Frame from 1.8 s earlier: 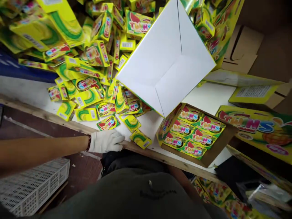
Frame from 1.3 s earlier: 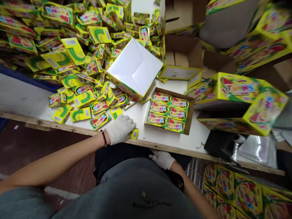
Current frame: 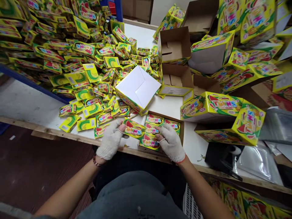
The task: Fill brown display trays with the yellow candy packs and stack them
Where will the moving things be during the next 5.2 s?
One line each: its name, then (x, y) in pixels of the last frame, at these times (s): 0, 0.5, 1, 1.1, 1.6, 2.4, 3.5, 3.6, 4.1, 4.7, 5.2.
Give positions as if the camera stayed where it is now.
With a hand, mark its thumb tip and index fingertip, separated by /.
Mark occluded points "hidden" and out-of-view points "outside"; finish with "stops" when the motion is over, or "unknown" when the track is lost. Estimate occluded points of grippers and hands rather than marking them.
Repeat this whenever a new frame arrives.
yellow candy pack: (134, 129) (151, 129) (150, 133) stops
yellow candy pack: (101, 130) (107, 130) (148, 125) (152, 124) (149, 121) stops
yellow candy pack: (104, 118) (104, 118) (104, 118) (104, 118) (105, 117) (107, 116) (171, 147) (172, 146) (163, 149) (168, 153) (168, 153)
yellow candy pack: hidden hidden hidden hidden hidden (121, 108) (121, 108) (121, 108) (124, 110) (153, 135) (168, 136)
left hand: (128, 125)/(129, 124) (107, 135)/(106, 129) (141, 135)/(146, 124) (142, 131)/(143, 117) (118, 114)/(117, 110) (108, 113)/(108, 107) (153, 154)/(156, 151) (153, 154)/(156, 151) (128, 119)/(130, 115) (154, 139)/(160, 124) (135, 121)/(135, 116)
right hand: (155, 135)/(151, 130) (154, 128)/(154, 130) (152, 127)/(151, 124) (158, 123)/(158, 118) (157, 123)/(154, 119) (162, 126)/(156, 123) (181, 143)/(180, 141) (182, 143)/(178, 142) (167, 147)/(166, 141) (170, 147)/(169, 147) (175, 135)/(171, 133)

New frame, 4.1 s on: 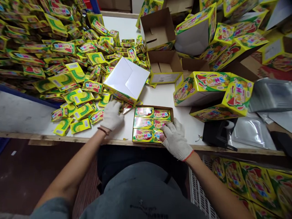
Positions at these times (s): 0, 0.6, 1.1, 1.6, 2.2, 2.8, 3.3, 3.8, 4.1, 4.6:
yellow candy pack: (117, 106) (147, 124) (162, 123) stops
yellow candy pack: (126, 108) (126, 108) (125, 110) (127, 114) (167, 105) (160, 113) (158, 120) stops
yellow candy pack: (97, 117) (97, 117) (97, 117) (97, 117) (97, 117) (97, 117) (97, 117) (109, 118) (140, 133) (139, 137)
left hand: (121, 113)/(122, 109) (147, 127)/(150, 111) (128, 114)/(127, 109) (129, 120)/(128, 109) (161, 110)/(159, 107) (149, 128)/(150, 123) (127, 124)/(129, 118) (114, 121)/(107, 113) (132, 126)/(128, 114) (91, 116)/(87, 111)
right hand: (163, 133)/(162, 128) (165, 132)/(164, 133) (169, 120)/(165, 119) (166, 114)/(162, 112) (170, 106)/(166, 100) (162, 108)/(157, 105) (156, 116)/(158, 105) (160, 118)/(159, 107) (146, 130)/(141, 119) (140, 134)/(137, 134)

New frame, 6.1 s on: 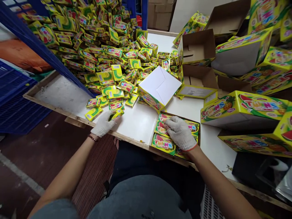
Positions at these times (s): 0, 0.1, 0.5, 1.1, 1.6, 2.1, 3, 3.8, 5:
yellow candy pack: (116, 114) (122, 115) (155, 119) (170, 116) (167, 116) stops
yellow candy pack: (116, 105) (116, 105) (116, 105) (123, 108) (128, 110) (182, 145) stops
yellow candy pack: (116, 94) (116, 94) (116, 94) (116, 94) (116, 94) (116, 94) (140, 106) (170, 123) (179, 133)
yellow candy pack: (132, 100) (132, 100) (132, 100) (132, 100) (132, 100) (132, 100) (132, 100) (132, 100) (142, 105)
left hand: (119, 117)/(117, 113) (124, 112)/(126, 112) (153, 117)/(152, 122) (129, 108)/(126, 105) (127, 111)/(126, 110) (185, 154)/(190, 139) (140, 109)/(139, 105) (169, 125)/(168, 122) (136, 105)/(137, 102)
right hand: (164, 124)/(162, 127) (165, 125)/(162, 123) (168, 124)/(164, 121) (176, 113)/(176, 111) (166, 120)/(164, 120) (184, 133)/(180, 129) (189, 139)/(184, 140) (180, 137)/(176, 133) (176, 139)/(176, 127)

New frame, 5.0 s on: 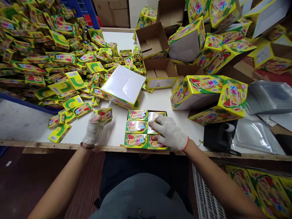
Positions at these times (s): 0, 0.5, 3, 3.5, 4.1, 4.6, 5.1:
yellow candy pack: (104, 114) (143, 116) (155, 112) (155, 112) hidden hidden hidden
clear plastic lid: (253, 135) (253, 135) (286, 127) (183, 115) (145, 128) (148, 127) (149, 127)
left hand: (103, 114)/(105, 111) (138, 113)/(136, 109) (158, 126)/(157, 117) (140, 103)/(139, 106) (159, 120)/(164, 113) (164, 124)/(168, 116) (166, 129)/(170, 116)
right hand: (152, 136)/(150, 124) (164, 117)/(161, 118) (256, 117)/(259, 118) (235, 146)/(223, 148) (166, 134)/(169, 139) (169, 143)/(173, 139) (169, 145)/(171, 144)

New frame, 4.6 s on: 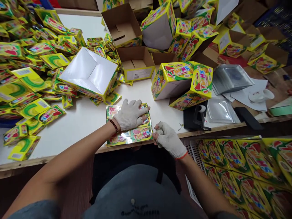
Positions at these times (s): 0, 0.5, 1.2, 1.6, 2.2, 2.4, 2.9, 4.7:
brown display tray: (129, 124) (129, 124) (129, 124) (129, 124) (129, 124) (129, 124) (129, 124) (137, 111)
clear plastic lid: (129, 124) (129, 124) (127, 123) (127, 122) (130, 124) (130, 123) (129, 123) (137, 111)
left hand: (145, 117)/(148, 108) (149, 122)/(150, 108) (149, 121)/(149, 108) (149, 121)/(150, 107) (151, 126)/(151, 110) (149, 120)/(150, 110) (146, 119)/(149, 109) (135, 130)/(137, 133)

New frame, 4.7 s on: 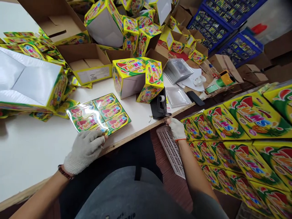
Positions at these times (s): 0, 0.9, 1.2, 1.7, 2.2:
brown display tray: (99, 119) (98, 123) (100, 122) (102, 120) (103, 124)
clear plastic lid: (99, 119) (102, 122) (103, 121) (104, 119) (106, 123)
left hand: (100, 140)/(104, 142) (105, 144)/(112, 137) (116, 136)/(113, 137) (80, 119)/(82, 113) (104, 151)/(107, 149)
right hand: (167, 119)/(167, 124) (114, 138)/(119, 143) (117, 138)/(123, 141) (122, 110)/(129, 111) (119, 141)/(110, 136)

